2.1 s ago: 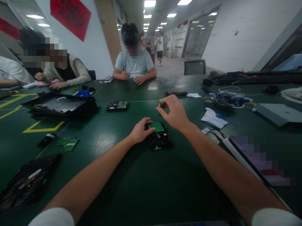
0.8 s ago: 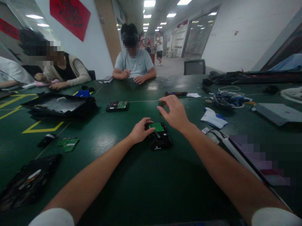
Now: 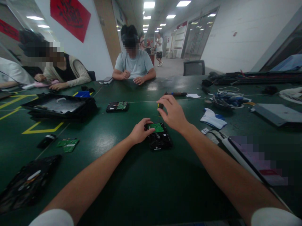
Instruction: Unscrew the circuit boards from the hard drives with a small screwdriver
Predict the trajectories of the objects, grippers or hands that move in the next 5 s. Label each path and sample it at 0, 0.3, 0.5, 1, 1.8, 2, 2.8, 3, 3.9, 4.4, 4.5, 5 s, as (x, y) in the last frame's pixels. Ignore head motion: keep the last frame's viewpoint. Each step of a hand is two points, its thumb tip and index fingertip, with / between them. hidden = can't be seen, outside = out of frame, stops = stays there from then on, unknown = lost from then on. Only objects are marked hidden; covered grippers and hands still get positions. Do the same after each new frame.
small yellow and black screwdriver: (160, 110) (160, 110) (161, 110) (161, 110) (163, 111) (163, 112) (163, 113) (164, 113) (164, 112) (165, 112) (165, 111) (168, 113)
right hand: (160, 109)/(155, 103) (161, 109)/(155, 101) (160, 109)/(156, 102) (161, 107)/(156, 100) (160, 102)/(156, 103) (161, 99)/(158, 103) (160, 105)/(162, 102) (160, 105)/(161, 104) (164, 103)/(165, 103) (163, 103)/(165, 103) (163, 102)/(164, 102) (163, 104)/(165, 106)

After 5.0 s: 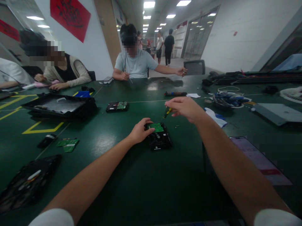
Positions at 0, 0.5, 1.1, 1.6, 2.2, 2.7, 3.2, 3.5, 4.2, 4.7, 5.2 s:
small yellow and black screwdriver: (168, 113) (166, 114) (164, 110) (164, 112) (163, 112) (163, 111) (160, 112) (161, 113) (161, 111) (163, 109) (163, 108)
right hand: (163, 104)/(165, 106) (162, 105)/(167, 111) (165, 101)/(160, 105) (161, 103)/(165, 108) (162, 101)/(158, 109) (160, 103)/(164, 108) (158, 102)/(155, 106) (157, 106)/(161, 109) (160, 103)/(161, 103) (160, 107)/(162, 102) (161, 109)/(160, 101)

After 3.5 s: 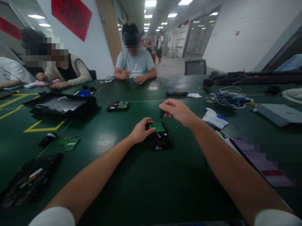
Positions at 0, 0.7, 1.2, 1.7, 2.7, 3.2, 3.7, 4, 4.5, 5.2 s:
right hand: (158, 106)/(162, 109) (161, 103)/(162, 102) (161, 107)/(163, 101) (162, 109)/(162, 100) (161, 112)/(159, 100) (162, 111)/(157, 100) (160, 112)/(154, 99) (163, 112)/(154, 100) (162, 111)/(158, 100) (160, 111)/(158, 101)

